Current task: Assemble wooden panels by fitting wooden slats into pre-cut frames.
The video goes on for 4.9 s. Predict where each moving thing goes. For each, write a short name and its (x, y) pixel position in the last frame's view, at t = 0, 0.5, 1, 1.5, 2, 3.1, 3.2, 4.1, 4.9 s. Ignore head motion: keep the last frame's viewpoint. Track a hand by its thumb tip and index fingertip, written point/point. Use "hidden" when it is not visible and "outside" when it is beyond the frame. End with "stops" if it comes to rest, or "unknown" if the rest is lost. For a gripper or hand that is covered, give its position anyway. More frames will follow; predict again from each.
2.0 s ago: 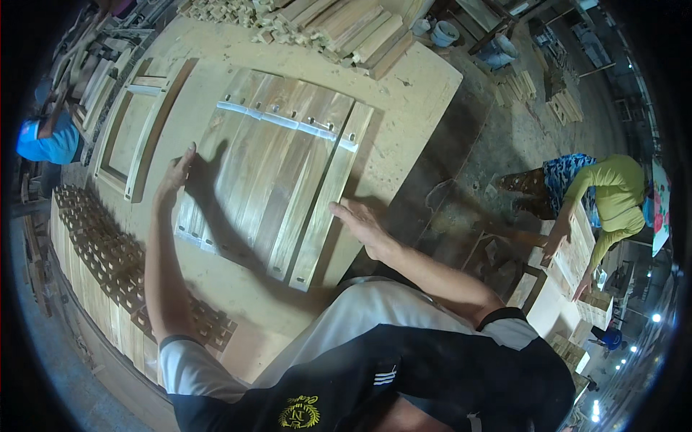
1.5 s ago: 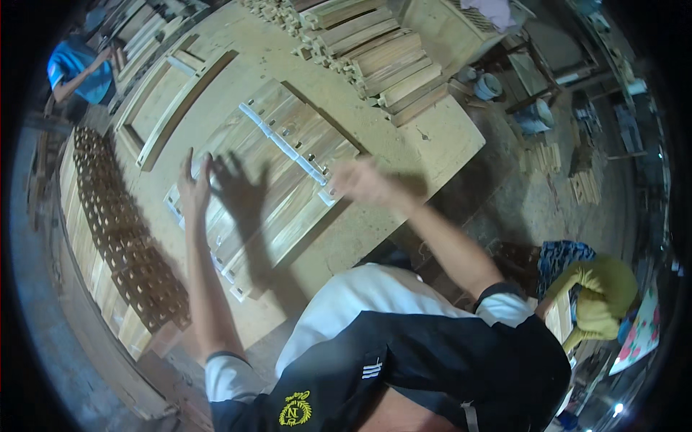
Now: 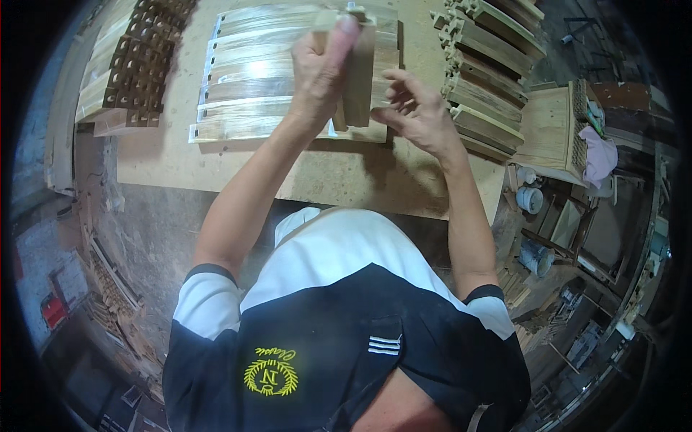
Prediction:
pair of short wooden slats: (353, 73) (358, 63) (342, 70) (369, 89) (338, 99) stops
curved wooden slat with tenons: hidden hidden hidden hidden (85, 158) (90, 158) (102, 143) (126, 105) (140, 115)
left hand: (351, 26)/(361, 40) (362, 28)/(358, 40) (363, 54)/(347, 50) (348, 109)/(323, 74) (102, 142)/(99, 150) (83, 153)/(94, 139) (87, 118)/(99, 110) (114, 90)/(120, 84) (111, 129)/(121, 121)
right hand: (371, 116)/(382, 82) (356, 89)/(358, 71) (356, 94)/(351, 75) (368, 121)/(364, 109) (259, 167)/(264, 153) (128, 142)/(114, 128) (137, 139)/(129, 123) (159, 122)/(159, 94) (149, 112)/(156, 92)

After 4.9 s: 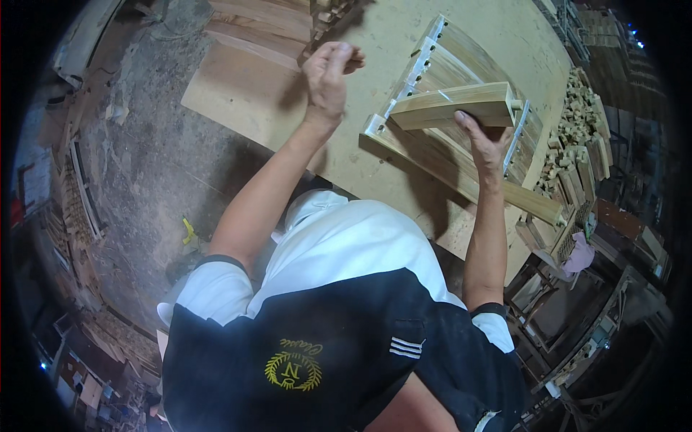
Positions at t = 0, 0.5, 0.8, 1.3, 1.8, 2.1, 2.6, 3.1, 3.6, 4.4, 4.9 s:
long curved mortised wooden rail: (432, 164) (432, 164) (432, 164) (432, 164) (432, 164) (432, 164) (432, 164) (432, 164) (469, 180) (515, 66) (521, 62)
long curved mortised wooden rail: (443, 146) (444, 147) (444, 148) (445, 149) (499, 192) (538, 160) (527, 149) (520, 141) (529, 215) hidden hidden
curved wooden slat with tenons: (452, 108) (445, 95) (448, 99) (454, 120) stops
left hand: (341, 46)/(359, 49) (422, 82)/(426, 84) (404, 70)/(413, 78) (397, 118)/(375, 140) (481, 218)/(495, 184) (521, 121)/(523, 125) (533, 103)/(530, 74) unknown
right hand: (457, 114)/(471, 99) (427, 115)/(442, 91) (436, 128)/(457, 102) (510, 211)/(501, 215) (569, 277)/(567, 270) (594, 258)/(594, 255) (592, 229)/(593, 223) (591, 238)/(593, 234) (577, 273)/(574, 256) (567, 208)/(567, 202) (538, 177)/(533, 177)

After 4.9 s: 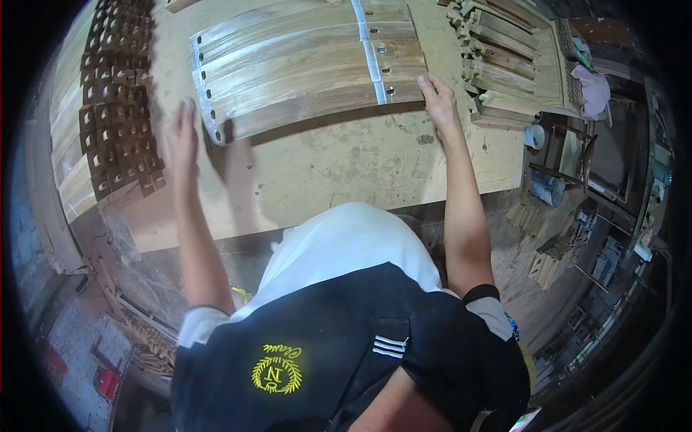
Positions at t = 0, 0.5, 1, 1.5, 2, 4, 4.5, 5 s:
long curved mortised wooden rail: (311, 106) (329, 159) (324, 141) stops
long curved mortised wooden rail: (308, 83) (326, 134) (319, 121) stops
pair of short wooden slats: hidden hidden hidden (503, 23) (515, 41) (437, 131) (418, 152) (418, 152)
curved wooden slat with tenons: hidden hidden hidden hidden hidden hidden (144, 295) (120, 277)
left hand: (192, 98)/(188, 97) (204, 185)/(207, 169) (207, 123)/(202, 116) (224, 103)/(204, 86) (281, 140)/(258, 110) (486, 187)/(465, 164) (219, 230)/(172, 240) (135, 256)/(136, 248)
right hand: (419, 77)/(426, 76) (438, 145)/(449, 130) (433, 89)/(441, 83) (520, 32)/(517, 42) (520, 40)/(525, 48) (451, 175)/(450, 163) (442, 227)/(448, 210) (272, 269)/(265, 251)

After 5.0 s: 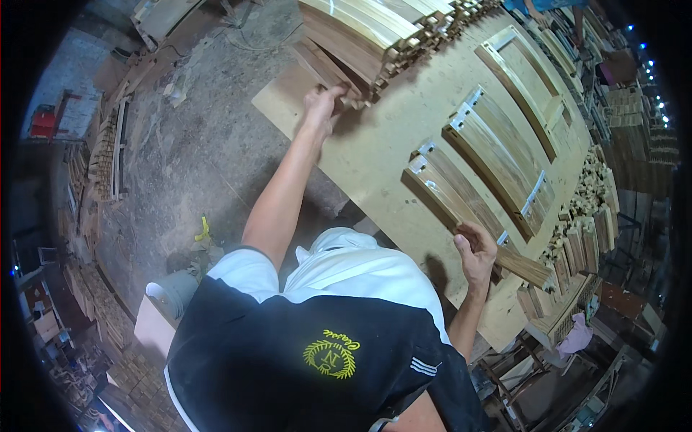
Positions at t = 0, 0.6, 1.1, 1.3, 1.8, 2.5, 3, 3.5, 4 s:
long curved mortised wooden rail: (463, 192) (463, 192) (463, 192) (463, 192) (463, 192) (463, 192) (468, 196) (474, 200) (524, 172)
curved wooden slat with tenons: (324, 70) (439, 126) (465, 152) (454, 157) (470, 123) (466, 155) (453, 150) stops
left hand: (345, 89)/(335, 87) (398, 165)/(405, 130) (417, 136)/(419, 114) (485, 125)/(481, 119) (451, 61)/(450, 63) (422, 139)/(429, 112) (461, 167)/(457, 131) (438, 115)/(418, 135) (465, 82)/(484, 99)
right hand: (457, 237)/(464, 224) (414, 150)/(427, 128) (450, 176)/(467, 148) (456, 181)/(451, 147) (463, 179)/(475, 152) (484, 156)/(507, 136) (441, 150)/(463, 118) (521, 270)/(516, 268) (588, 274)/(580, 257)

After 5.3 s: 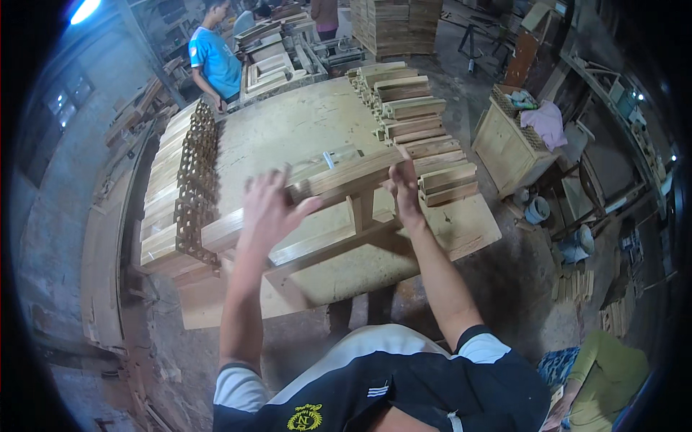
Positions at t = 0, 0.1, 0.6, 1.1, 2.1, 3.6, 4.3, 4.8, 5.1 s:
long curved mortised wooden rail: (319, 192) (316, 199) (322, 195) (315, 204) hidden (272, 108) stops
long curved mortised wooden rail: (232, 241) (232, 241) (232, 241) (232, 241) (303, 197) (319, 237) stops
pair of short wooden slats: (361, 211) (361, 211) (364, 209) (359, 215) hidden (303, 109) stops
pair of short wooden slats: (449, 186) (449, 186) (449, 186) (449, 186) (449, 186) (444, 182) (445, 189) (407, 205) (356, 178)
left hand: (307, 201)/(280, 181) (330, 207)/(299, 194) (340, 203)/(304, 183) (318, 195)/(287, 211) (261, 137)/(247, 135) (256, 198)/(245, 192) (326, 205)/(311, 195) (391, 210)/(380, 174) (363, 154)/(358, 158)
right hand: (383, 176)/(391, 157) (364, 209)/(374, 182) (356, 215)/(370, 192) (349, 213)/(358, 194) (348, 168)/(361, 164) (411, 164)/(426, 172) (434, 185)/(435, 185) (414, 193)/(402, 190) (407, 167)/(398, 179)

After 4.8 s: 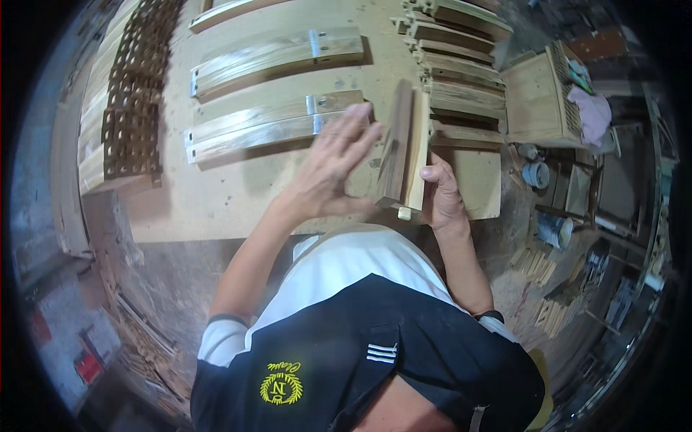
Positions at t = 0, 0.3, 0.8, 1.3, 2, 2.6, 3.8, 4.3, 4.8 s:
long curved mortised wooden rail: (274, 117) (274, 117) (274, 117) (274, 117) (274, 117) (274, 117) (274, 117) (264, 118) (222, 78)
pair of short wooden slats: (405, 149) (336, 95) (319, 98) (316, 107) (302, 121) stops
curved wooden slat with tenons: hidden hidden hidden (122, 253) (133, 257) (135, 245) (157, 165) (157, 156) (157, 156)
left hand: (374, 186)/(376, 121) (349, 84)/(339, 81) (322, 77)/(313, 86) (284, 168)/(244, 137) (156, 260)/(142, 261) (128, 238)/(144, 224) (113, 169)/(118, 164) (145, 146)/(164, 145) (78, 187)/(86, 170)
right hand: (424, 168)/(407, 147) (430, 119)/(406, 134) (431, 164)/(422, 169) (357, 219)/(354, 217) (142, 228)/(139, 212) (157, 253)/(145, 238) (175, 183)/(168, 166) (330, 113)/(336, 108) (336, 34)/(332, 28)

